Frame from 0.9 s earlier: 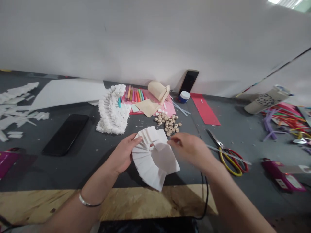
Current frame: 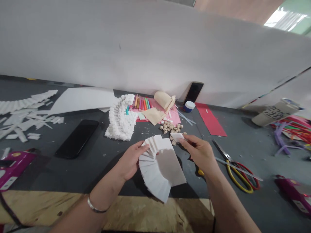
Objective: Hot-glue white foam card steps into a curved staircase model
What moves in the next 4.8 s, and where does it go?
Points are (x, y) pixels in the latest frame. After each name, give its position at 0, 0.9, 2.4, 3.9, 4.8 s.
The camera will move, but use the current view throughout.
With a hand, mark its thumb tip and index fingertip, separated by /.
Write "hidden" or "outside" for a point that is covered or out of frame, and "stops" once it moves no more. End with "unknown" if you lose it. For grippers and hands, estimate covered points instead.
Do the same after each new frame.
small white foam card step: (177, 137) (157, 111) stops
small white foam card step: (142, 116) (140, 117) (168, 141) (164, 142) (165, 143)
right hand: (180, 139)/(179, 137) (141, 119)/(140, 117) (175, 148)/(175, 147) (172, 149)/(172, 147) (172, 150)/(172, 148)

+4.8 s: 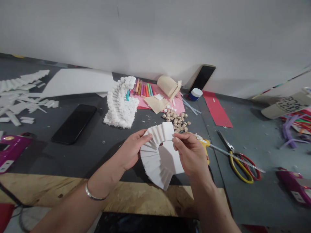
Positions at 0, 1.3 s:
small white foam card step: (168, 131) (169, 160)
right hand: (175, 139)/(175, 137) (172, 159)/(169, 154)

